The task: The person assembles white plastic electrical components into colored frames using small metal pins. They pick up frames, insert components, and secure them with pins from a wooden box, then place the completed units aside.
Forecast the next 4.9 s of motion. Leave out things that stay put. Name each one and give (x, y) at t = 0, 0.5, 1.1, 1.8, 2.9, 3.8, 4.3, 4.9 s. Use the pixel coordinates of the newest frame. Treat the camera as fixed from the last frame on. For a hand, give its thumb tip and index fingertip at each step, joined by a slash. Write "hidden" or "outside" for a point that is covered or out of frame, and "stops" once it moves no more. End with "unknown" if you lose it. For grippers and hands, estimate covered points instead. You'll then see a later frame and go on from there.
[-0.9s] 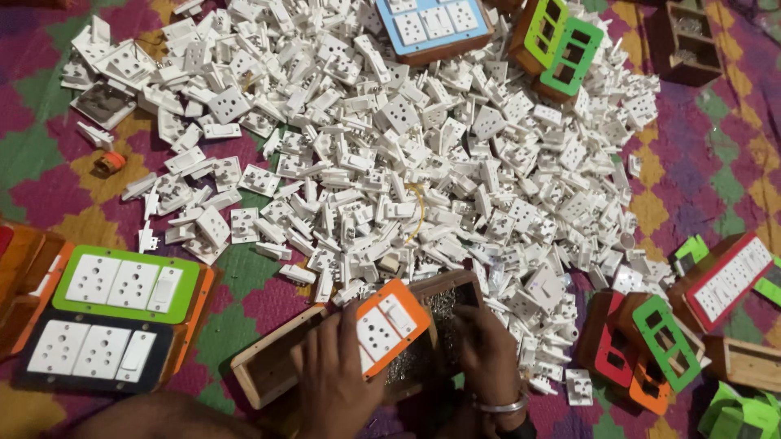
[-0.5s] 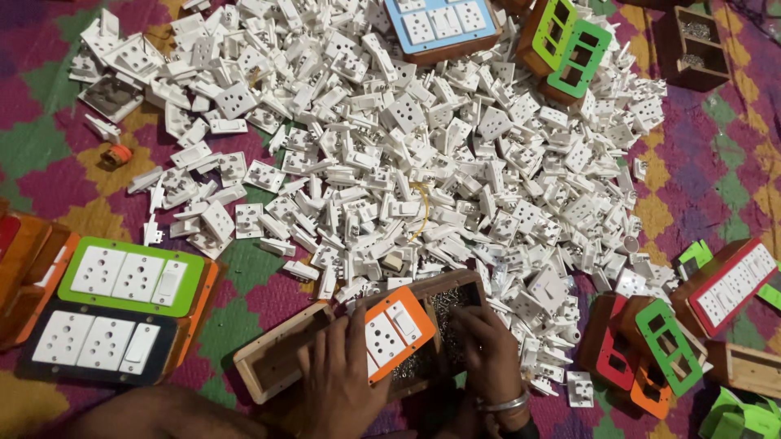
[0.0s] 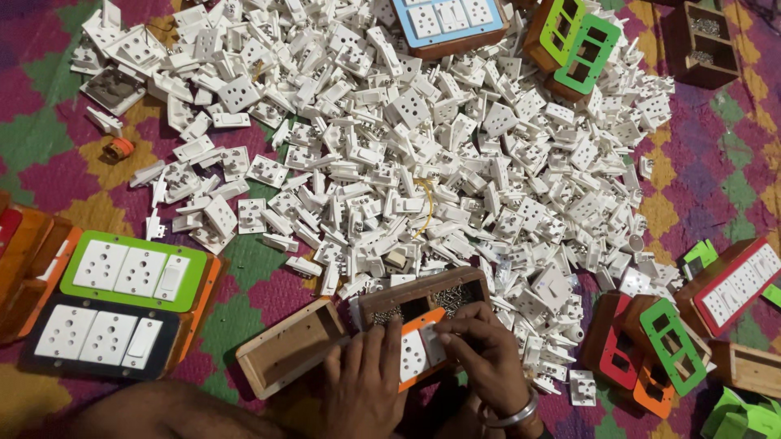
orange frame with white sockets: (410, 351) (420, 353) (401, 340) (390, 338) (393, 370) (402, 374) (405, 380) (364, 344)
left hand: (404, 376)/(392, 319) (418, 380)/(401, 320) (402, 373)/(403, 329) (385, 376)/(391, 333) (382, 387)/(396, 323) (398, 392)/(413, 334) (400, 399)/(415, 341) (341, 358)/(374, 331)
right hand: (447, 339)/(440, 330) (453, 329)/(460, 304) (455, 328)/(443, 320) (416, 359)/(416, 350) (434, 342)/(427, 331) (429, 332)/(433, 327) (431, 336)/(446, 330) (415, 363)/(410, 353)

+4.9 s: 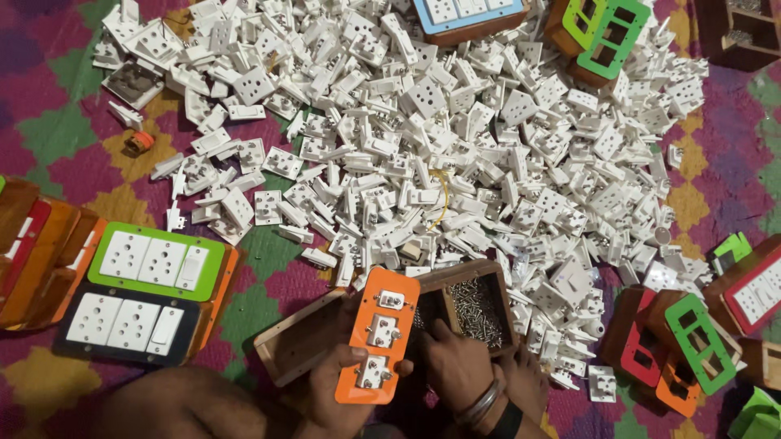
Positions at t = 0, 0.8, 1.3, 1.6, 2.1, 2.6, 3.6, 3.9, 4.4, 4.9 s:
orange frame with white sockets: (378, 335) (403, 350) (385, 336) (394, 340) (327, 324) (331, 316) hidden hidden hidden (98, 283)
green three-slot frame with wooden base: (699, 343) (699, 343) (699, 343) (699, 343) (699, 343) (699, 343) (699, 343) (670, 320) (642, 320) (317, 336)
left hand: (356, 349)/(389, 322) (386, 364)/(398, 305) (361, 341)/(395, 308) (380, 343)/(393, 301) (321, 362)/(342, 328) (345, 345)/(356, 297) (474, 334)/(487, 314) (475, 331)/(505, 310) (463, 327)/(489, 311) (310, 316)/(306, 279)
right hand: (429, 354)/(424, 345) (443, 322)/(437, 323) (438, 343)/(425, 313) (450, 343)/(435, 322) (436, 337)/(440, 345) (407, 332)/(414, 338) (588, 301)/(632, 294) (626, 333)/(697, 288) (591, 342)/(652, 301) (385, 396)/(370, 340)

